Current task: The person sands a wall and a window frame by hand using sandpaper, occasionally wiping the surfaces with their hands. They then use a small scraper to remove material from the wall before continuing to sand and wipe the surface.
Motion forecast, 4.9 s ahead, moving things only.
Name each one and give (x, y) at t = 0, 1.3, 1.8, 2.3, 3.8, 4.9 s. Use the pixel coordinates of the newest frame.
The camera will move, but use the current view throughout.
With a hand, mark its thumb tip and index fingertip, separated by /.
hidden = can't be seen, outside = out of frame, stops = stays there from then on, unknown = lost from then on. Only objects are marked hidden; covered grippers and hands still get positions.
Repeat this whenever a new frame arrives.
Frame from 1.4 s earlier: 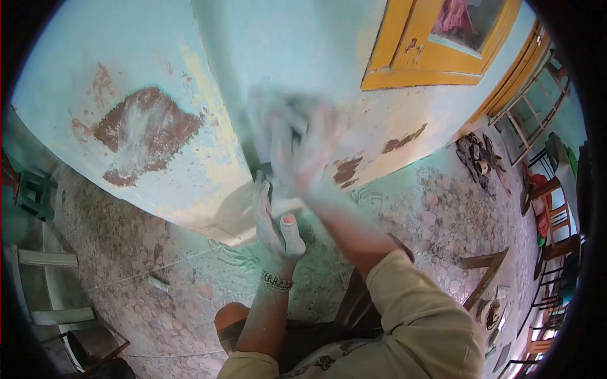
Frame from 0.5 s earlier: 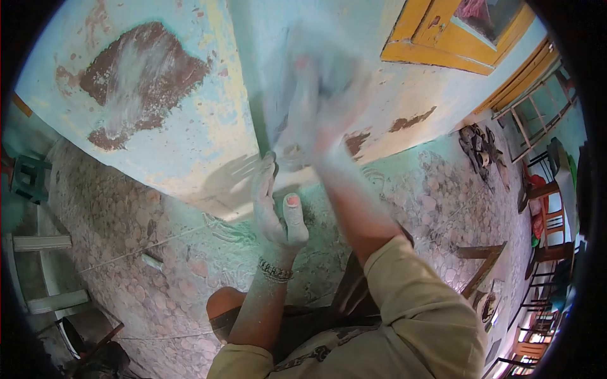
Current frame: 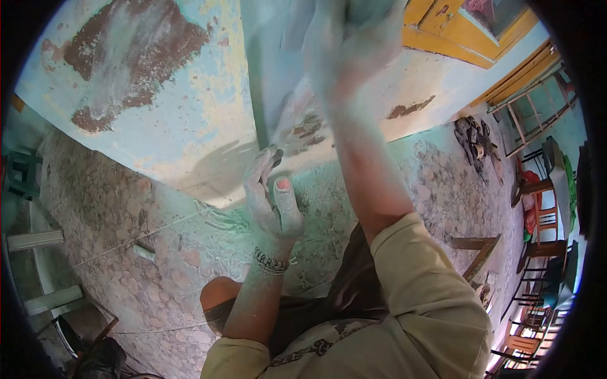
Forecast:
folded grey sandpaper: (346, 9) (361, 31) (365, 21) (373, 8) (303, 91) outside
left hand: (280, 180)/(260, 152) (292, 161)/(272, 138) (300, 158)/(280, 137) (308, 152)/(286, 121) (299, 155)/(272, 118) (298, 167)/(275, 127)
right hand: (307, 11)/(341, 8) (337, 30)/(360, 28) (336, 22)/(348, 21) (340, 6)/(355, 3) (314, 62)/(328, 63) outside

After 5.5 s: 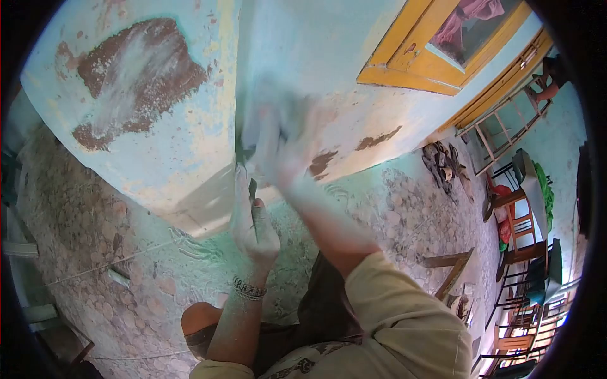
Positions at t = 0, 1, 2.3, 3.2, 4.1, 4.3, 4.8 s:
folded grey sandpaper: (270, 116) (280, 80) (305, 119) (363, 65) (327, 212) (335, 215) (331, 205)
left hand: (255, 203)/(236, 170) (256, 190)/(248, 172) (269, 185)/(257, 168) (264, 183)/(251, 166) (326, 116)/(324, 73) (301, 151)/(306, 116) (328, 135)/(331, 101)
right hand: (271, 90)/(286, 86) (267, 61)/(288, 63) (295, 100)/(313, 98) (356, 63)/(365, 63) (336, 197)/(338, 198) (342, 204)/(345, 202) (339, 195)/(339, 194)

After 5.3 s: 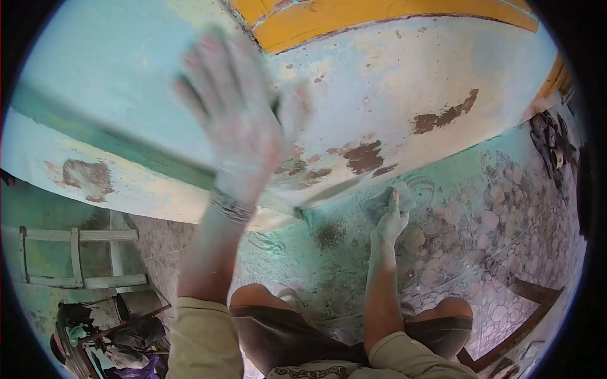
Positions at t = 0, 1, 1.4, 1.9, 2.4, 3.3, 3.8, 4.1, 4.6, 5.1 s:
folded grey sandpaper: (387, 203) (390, 222) (358, 207) (337, 191) (327, 187) (201, 38) (208, 57) hidden (121, 3) (132, 43)
left hand: (298, 84)/(235, 31) (377, 254)/(375, 218) (361, 242)/(352, 204) (327, 211)/(321, 202) (318, 228)/(311, 201) (276, 174)/(232, 141) (273, 170)/(246, 140) (274, 173)/(247, 139) (282, 177)/(249, 136) (284, 180)/(248, 141)
right hand: (396, 192)/(400, 188) (387, 204)/(368, 206) (362, 193)/(350, 197) (348, 205)/(358, 195) (324, 195)/(327, 182) (198, 67)/(211, 31) (207, 62)/(215, 37) outside (121, 17)/(122, 0) (127, 47)/(137, 32)

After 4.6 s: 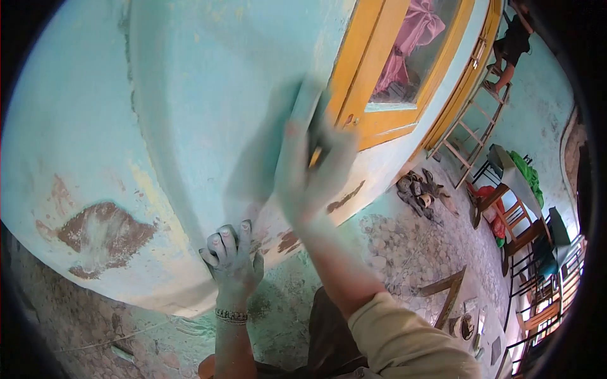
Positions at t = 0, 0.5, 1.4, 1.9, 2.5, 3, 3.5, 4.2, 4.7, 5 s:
folded grey sandpaper: (306, 109) (285, 139) (248, 171) (245, 167) (271, 40) (248, 48) (222, 164) (191, 30) (237, 105) (230, 100)
left hand: (259, 254)/(237, 222) (259, 257)/(233, 226) (257, 269)/(235, 234) (252, 261)/(231, 235) (251, 269)/(232, 242) (255, 270)/(227, 239) (253, 273)/(230, 240) (255, 278)/(232, 242) (256, 278)/(237, 244) (257, 278)/(238, 246)
right hand: (294, 115)/(311, 111) (277, 137)/(298, 138) (242, 165)/(267, 162) (228, 157)/(263, 164) (209, 50)/(254, 59) (203, 97)/(262, 62) (200, 154)/(229, 116) (197, 63)/(205, 11) (201, 54)/(256, 5) (199, 115)/(237, 69)

